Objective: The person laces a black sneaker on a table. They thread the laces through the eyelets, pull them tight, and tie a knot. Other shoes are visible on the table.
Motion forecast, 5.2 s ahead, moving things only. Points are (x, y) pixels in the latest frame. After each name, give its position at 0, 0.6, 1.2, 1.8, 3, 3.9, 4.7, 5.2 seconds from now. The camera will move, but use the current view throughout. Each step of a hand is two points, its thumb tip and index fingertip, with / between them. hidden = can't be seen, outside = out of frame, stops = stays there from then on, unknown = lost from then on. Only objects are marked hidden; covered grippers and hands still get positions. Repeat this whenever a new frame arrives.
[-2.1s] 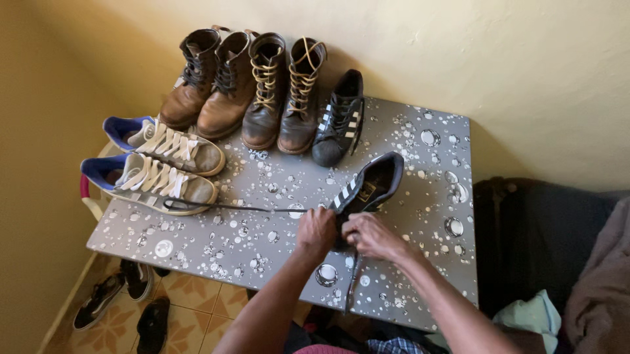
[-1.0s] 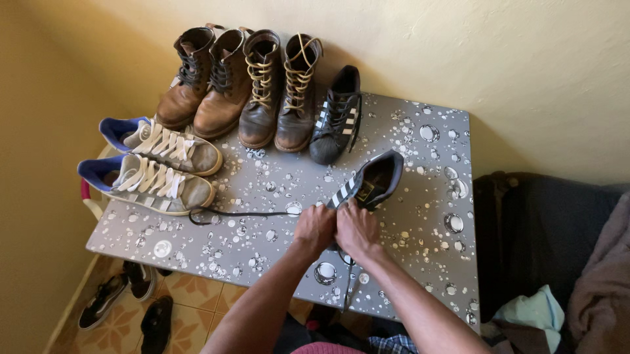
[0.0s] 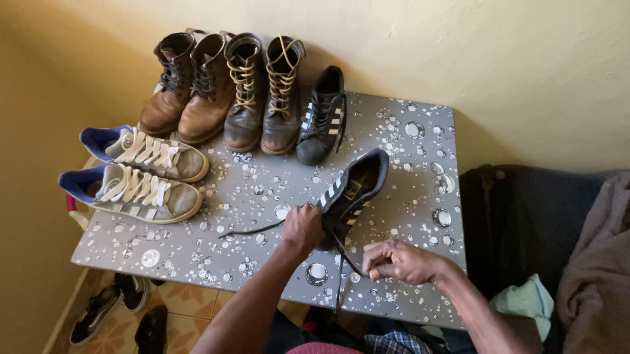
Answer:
black sneaker with white stripes: (348, 197) (351, 190) (349, 194) (349, 194) (337, 188) (350, 192) (330, 183) (256, 167)
black shoelace: (345, 256) (291, 218) (342, 261) (348, 257) (347, 263) (353, 265) (351, 258) (360, 239)
left hand: (314, 226)/(315, 220) (319, 230)/(315, 230) (313, 229)/(311, 228) (310, 228)/(311, 225) (303, 217)/(305, 217) (330, 234)/(324, 192) (305, 203)/(303, 201) (237, 188)/(231, 185)
right hand: (368, 281)/(373, 279) (342, 230)/(337, 209) (351, 262)/(348, 261) (357, 242)/(357, 242) (370, 266)/(371, 267) (351, 234)/(355, 238) (346, 225)/(351, 233) (398, 239)/(406, 250)

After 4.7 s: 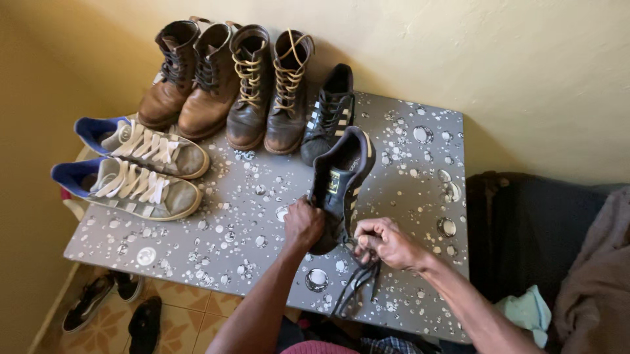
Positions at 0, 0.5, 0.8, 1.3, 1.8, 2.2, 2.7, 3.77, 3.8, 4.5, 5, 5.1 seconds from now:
black sneaker with white stripes: (339, 189) (262, 169) (228, 164) (252, 167) (287, 174) (273, 177) (283, 168) (312, 178) (312, 178) (317, 180) (305, 202) (302, 202)
black shoelace: (360, 273) (373, 257) (422, 224) (415, 205) (390, 240) (377, 240) (362, 253) (386, 243) (385, 243) (382, 249) (364, 251) (361, 252)
left hand: (312, 210)/(309, 206) (241, 190)/(235, 187) (208, 189)/(203, 190) (232, 196)/(230, 194) (257, 205)/(253, 200) (249, 206)/(242, 193) (255, 195)/(253, 186) (279, 207)/(275, 193) (278, 208)/(275, 194) (281, 200)/(287, 185) (290, 224)/(280, 198) (293, 230)/(277, 197)
right hand: (357, 238)/(361, 246) (416, 261)/(422, 272) (505, 211)/(499, 225) (538, 145)/(529, 168) (291, 218)/(304, 223) (318, 233)/(317, 245) (380, 250)/(391, 254) (317, 223)/(323, 231) (319, 221)/(321, 232) (316, 233)/(323, 245) (297, 233)/(296, 242) (294, 235)/(286, 238)

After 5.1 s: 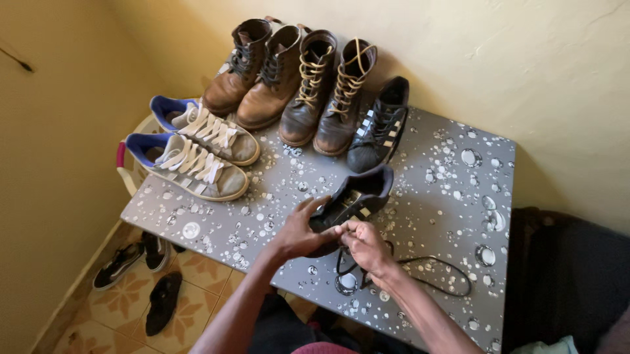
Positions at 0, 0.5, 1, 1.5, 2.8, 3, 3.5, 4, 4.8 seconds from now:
black shoelace: (404, 263) (393, 262) (367, 266) (366, 263) (398, 265) (399, 263) (402, 261) (375, 265) (397, 262)
left hand: (341, 230)/(327, 196) (325, 237)/(325, 222) (318, 230)/(325, 216) (321, 225)/(328, 213) (329, 243)/(326, 231) (331, 243)/(326, 232) (326, 241)/(327, 232) (319, 237)/(326, 228) (330, 251)/(330, 235)
right hand: (338, 235)/(331, 236) (327, 230)/(329, 239) (326, 224)/(327, 232) (327, 220)/(330, 229) (340, 234)/(340, 235) (339, 233)/(337, 235) (338, 235)/(336, 235) (327, 230)/(329, 235) (334, 234)/(339, 249)

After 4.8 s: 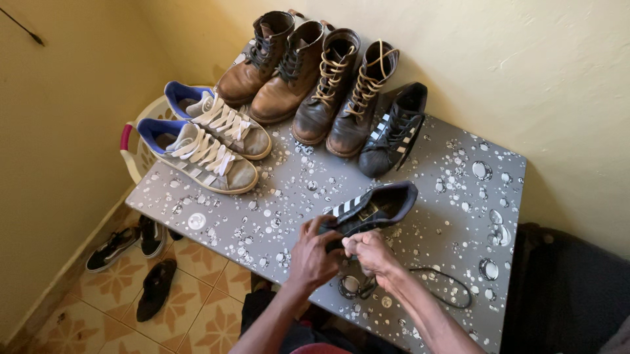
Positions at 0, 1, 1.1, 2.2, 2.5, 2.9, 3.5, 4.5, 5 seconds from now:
black sneaker with white stripes: (366, 212) (370, 214) (370, 214) (371, 198) (371, 197) (375, 198) (369, 208) (367, 215) (366, 213)
black shoelace: (408, 272) (411, 271) (412, 270) (380, 265) (373, 262) (375, 261) (376, 267) (414, 271) (415, 271)
left hand: (341, 256)/(342, 241) (352, 241)/(346, 238) (354, 241)/(348, 239) (356, 234)/(348, 221) (353, 228)/(350, 217) (353, 230)/(355, 218) (345, 247)/(348, 234) (345, 259)/(345, 252) (346, 249)/(350, 247)
right hand: (345, 239)/(349, 255) (358, 246)/(351, 249) (372, 253)/(358, 239) (355, 210)/(354, 224) (357, 216)/(374, 226) (362, 222)/(386, 227) (355, 239)/(365, 252) (356, 254)/(356, 256) (361, 253)/(360, 255)

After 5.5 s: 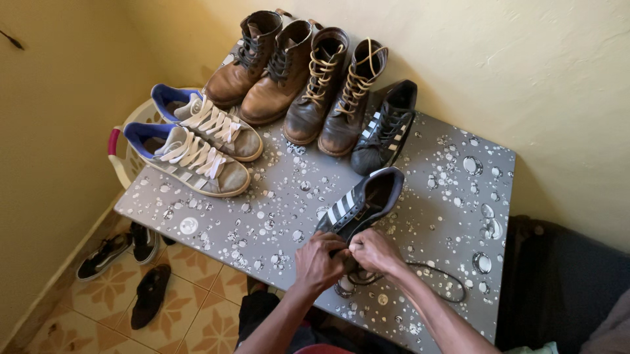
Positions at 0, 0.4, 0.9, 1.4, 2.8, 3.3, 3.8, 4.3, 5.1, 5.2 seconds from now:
black shoelace: (396, 271) (404, 270) stops
left hand: (345, 250)/(346, 248) (342, 248)/(345, 243) (345, 252)/(342, 253) (355, 244)/(346, 249) (333, 245)/(342, 242) (333, 241)/(339, 238) (340, 247)/(344, 241) (339, 251)/(341, 246) (341, 256)/(344, 249) (341, 256)/(344, 249)
right hand: (358, 250)/(356, 258) (361, 255)/(360, 259) (362, 261)/(350, 254) (355, 254)/(350, 252) (357, 248)/(364, 268) (359, 251)/(369, 272) (353, 252)/(352, 270) (346, 256)/(347, 259) (361, 268)/(353, 260) (363, 269)/(352, 260)

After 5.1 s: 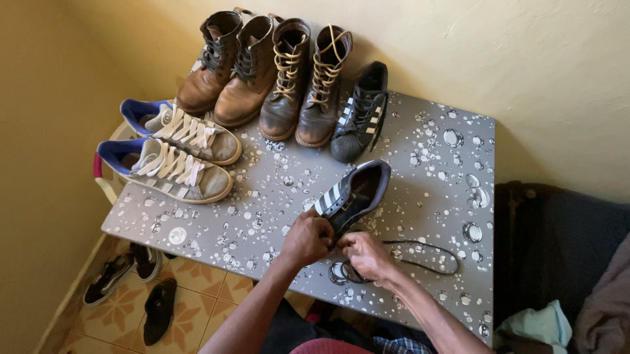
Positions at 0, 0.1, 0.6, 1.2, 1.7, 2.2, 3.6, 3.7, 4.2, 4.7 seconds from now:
black shoelace: (396, 250) (395, 250) (395, 252) (390, 250) (391, 251) (389, 254) (386, 256) (385, 255) (365, 266) (363, 266)
left hand: (327, 244)/(329, 237) (327, 244)/(329, 237) (332, 246)/(329, 240) (333, 245)/(328, 240) (338, 245)/(330, 239) (341, 240)/(333, 243) (338, 238)/(334, 234) (339, 241)/(334, 237) (337, 241)/(331, 237) (334, 246)/(332, 237)
right hand: (349, 253)/(341, 247) (351, 254)/(340, 247) (346, 248)/(339, 250) (347, 251)/(343, 254) (344, 249)/(340, 250) (346, 243)/(336, 246) (344, 241)/(341, 246) stops

